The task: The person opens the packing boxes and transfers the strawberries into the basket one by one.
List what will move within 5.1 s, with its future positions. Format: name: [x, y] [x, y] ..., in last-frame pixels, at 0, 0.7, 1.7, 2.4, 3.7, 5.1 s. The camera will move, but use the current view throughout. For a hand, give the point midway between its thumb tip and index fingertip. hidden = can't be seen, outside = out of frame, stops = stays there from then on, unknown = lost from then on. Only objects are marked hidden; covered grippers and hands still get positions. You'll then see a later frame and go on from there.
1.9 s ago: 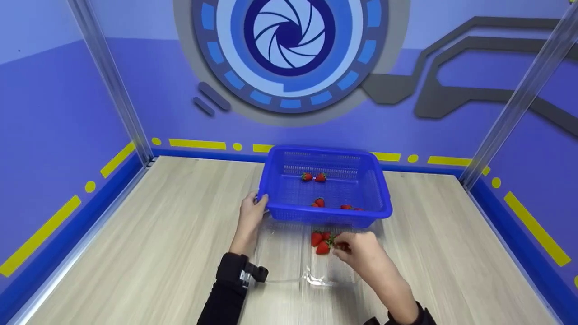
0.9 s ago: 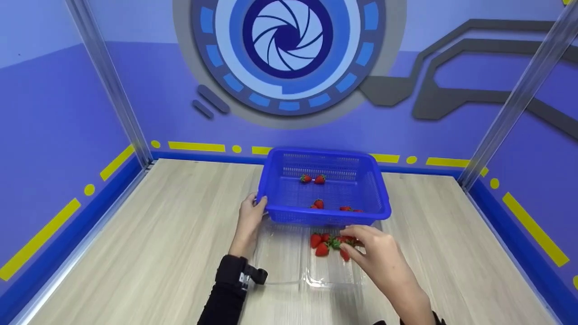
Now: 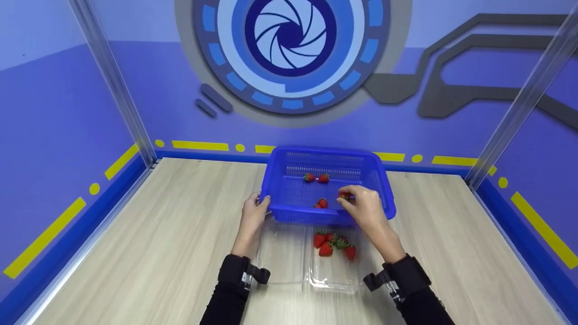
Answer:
red strawberry: [345, 196] [354, 196] hidden [354, 206] stops
red strawberry: [325, 249] [325, 249] [325, 249] [325, 249] [328, 260] [352, 232]
right hand: [341, 200] [350, 198] [349, 212] [328, 256] [331, 265] [351, 236]

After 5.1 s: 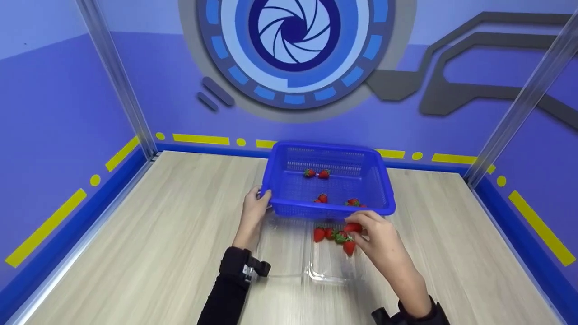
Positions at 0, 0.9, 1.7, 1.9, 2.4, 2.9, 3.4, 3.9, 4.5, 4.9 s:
red strawberry: [353, 227] [346, 215] [350, 182] [352, 183] [329, 180] stops
right hand: [351, 231] [345, 218] [351, 188] [353, 190] [350, 195] [338, 221] [345, 241] [340, 245] [337, 246] [336, 250]

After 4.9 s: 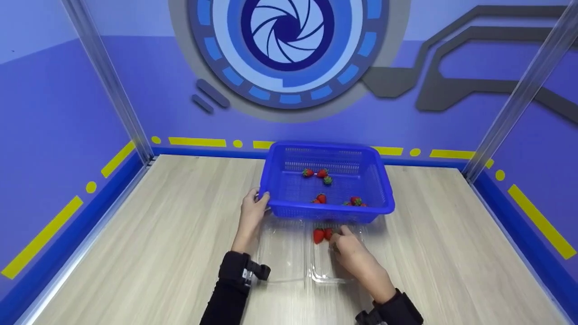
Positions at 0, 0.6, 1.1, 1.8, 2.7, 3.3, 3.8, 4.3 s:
red strawberry: [334, 246] [333, 252] [333, 252] [335, 242] [351, 231] [355, 230] [348, 216] [346, 184]
right hand: [337, 250] [335, 256] [336, 258] [332, 247] [348, 235] [350, 235] [345, 220] [344, 188]

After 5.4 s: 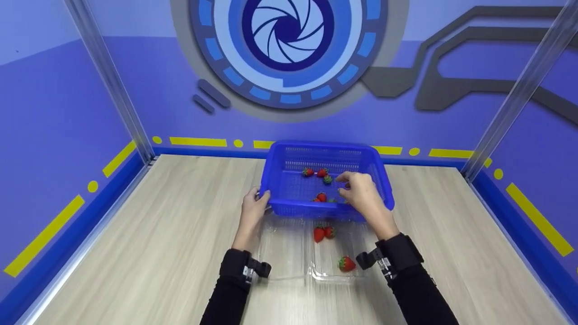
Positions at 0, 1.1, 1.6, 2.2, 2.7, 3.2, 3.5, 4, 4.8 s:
red strawberry: [347, 264] [347, 264] [347, 264] [347, 264] [340, 262] [340, 262] [339, 260] [347, 244] [348, 240]
right hand: [341, 189] [334, 235] [342, 262] [343, 267] [345, 268] [343, 268] [341, 267] [344, 249] [344, 243]

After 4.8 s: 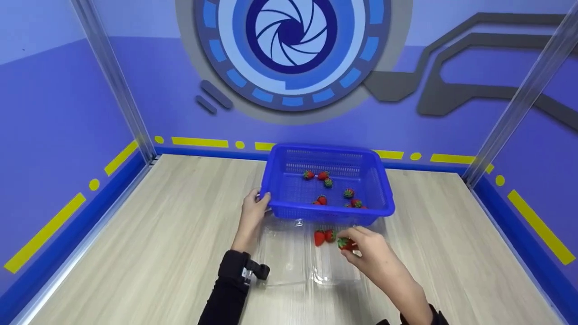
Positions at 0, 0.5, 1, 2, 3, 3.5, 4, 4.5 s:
red strawberry: [347, 244] [353, 190] [359, 192] [351, 204] stops
right hand: [343, 247] [351, 195] [358, 194] [355, 198] [333, 242] [329, 245] [331, 246] [332, 252]

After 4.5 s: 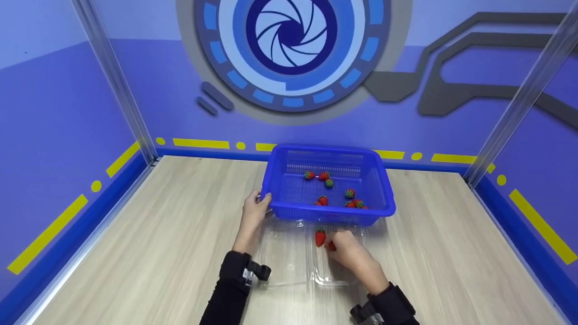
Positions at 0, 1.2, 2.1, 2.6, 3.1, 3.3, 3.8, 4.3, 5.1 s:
red strawberry: [331, 246] [333, 240] [347, 226] [346, 224] [366, 190] [369, 190] hidden hidden hidden
right hand: [333, 252] [330, 245] [342, 230] [342, 228] [363, 196] [367, 194] [366, 195] [364, 194] [365, 200]

